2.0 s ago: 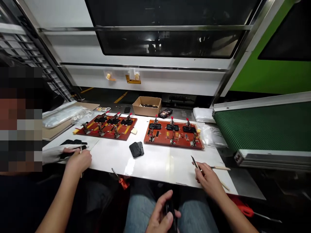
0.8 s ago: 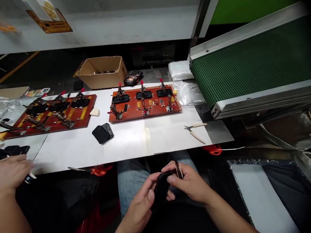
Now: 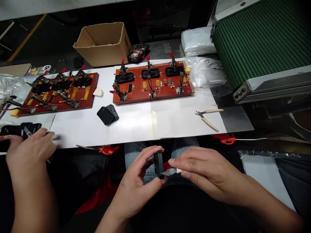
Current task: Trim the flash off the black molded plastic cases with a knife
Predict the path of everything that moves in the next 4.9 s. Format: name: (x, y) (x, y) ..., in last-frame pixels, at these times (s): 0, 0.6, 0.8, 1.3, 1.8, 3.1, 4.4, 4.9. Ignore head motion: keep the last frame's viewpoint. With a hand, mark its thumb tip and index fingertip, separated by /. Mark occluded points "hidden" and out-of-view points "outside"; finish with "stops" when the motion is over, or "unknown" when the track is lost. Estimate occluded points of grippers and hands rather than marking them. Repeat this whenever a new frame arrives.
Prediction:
black molded plastic case: (159, 164) (159, 165) (161, 169) (164, 167) (166, 170) (161, 166) (154, 154) (158, 156)
craft knife with cream handle: (176, 171) (175, 174) (179, 161) (185, 158) (182, 142) (180, 153) (171, 161) (178, 156)
left hand: (163, 177)/(160, 151) (160, 176)/(160, 150) (164, 180)/(164, 154) (167, 178)/(165, 153) (169, 184)/(167, 156) (161, 174)/(162, 154) (145, 144)/(148, 144) (161, 164)/(161, 145)
right hand: (185, 172)/(168, 163) (184, 177)/(169, 170) (185, 161)/(171, 153) (170, 172)/(175, 167) (168, 151)/(179, 151) (180, 158)/(169, 144) (163, 171)/(164, 161) (179, 161)/(168, 150)

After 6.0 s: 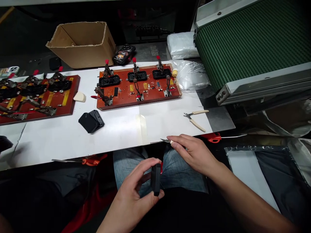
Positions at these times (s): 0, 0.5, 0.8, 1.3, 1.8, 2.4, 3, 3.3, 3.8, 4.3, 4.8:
black molded plastic case: (155, 179) (153, 162) (155, 168) (142, 176) (143, 177) (145, 183) (146, 184) (146, 190) (144, 182) (136, 173) (150, 176)
craft knife with cream handle: (171, 142) (173, 162) (169, 170) (169, 174) (168, 177) (168, 172) (170, 171) (171, 169) (170, 164) (165, 178) (169, 163)
left hand: (160, 188)/(158, 163) (151, 167)/(139, 147) (156, 183)/(155, 174) (143, 193)/(144, 173) (146, 195)/(147, 180) (145, 202)/(146, 186) (143, 203)/(147, 187) (142, 214)/(146, 193) (147, 207)/(146, 182) (137, 187)/(141, 175) (148, 191)/(155, 177)
right hand: (174, 145)/(167, 140) (162, 167)/(168, 170) (160, 177)/(166, 179) (176, 176)/(161, 172) (174, 179)/(159, 174) (175, 173)/(160, 169) (176, 172)/(163, 169) (178, 168)/(164, 166) (173, 167)/(158, 159) (170, 179)/(152, 174) (157, 174)/(160, 167)

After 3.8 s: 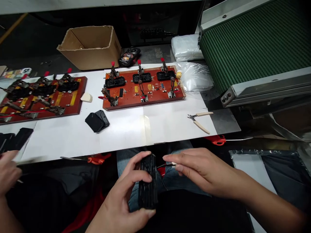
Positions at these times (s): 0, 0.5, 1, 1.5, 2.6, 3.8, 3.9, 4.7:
black molded plastic case: (148, 182) (140, 173) (153, 176) (157, 185) (154, 181) (152, 188) (152, 187) (155, 186)
craft knife with cream handle: (173, 164) (168, 178) (172, 163) (177, 167) (177, 169) (183, 176) (185, 171) (169, 160)
left hand: (150, 206)/(150, 182) (141, 186)/(145, 175) (151, 191)/(158, 177) (154, 203)/(162, 184) (149, 200)/(159, 180) (149, 211)/(156, 187) (149, 209)/(155, 187) (151, 198)/(163, 184)
right hand: (177, 167)/(162, 159) (173, 180)/(155, 174) (161, 174)/(163, 167) (168, 172)/(169, 172) (170, 175)/(170, 177) (172, 188)/(160, 159) (170, 184)/(165, 165) (177, 163)/(161, 155)

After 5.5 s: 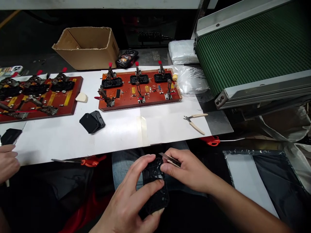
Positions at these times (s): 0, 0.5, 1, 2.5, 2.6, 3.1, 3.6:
black molded plastic case: (155, 185) (155, 175) (145, 187) (134, 189) (136, 189) (134, 190) (135, 185)
craft knife with cream handle: (173, 162) (175, 165) (166, 156) (146, 193) (146, 194) (149, 183) (145, 192)
left hand: (152, 197)/(163, 184) (128, 182)/(132, 159) (133, 196)/(140, 157) (120, 196)/(130, 157) (123, 195)/(133, 158) (121, 188)/(135, 158) (121, 188)/(130, 155)
right hand: (162, 167)/(167, 167) (164, 170)/(157, 167) (169, 161)/(154, 152) (158, 190)/(139, 196) (158, 188)/(139, 193) (162, 179)/(142, 180) (156, 189)/(137, 191)

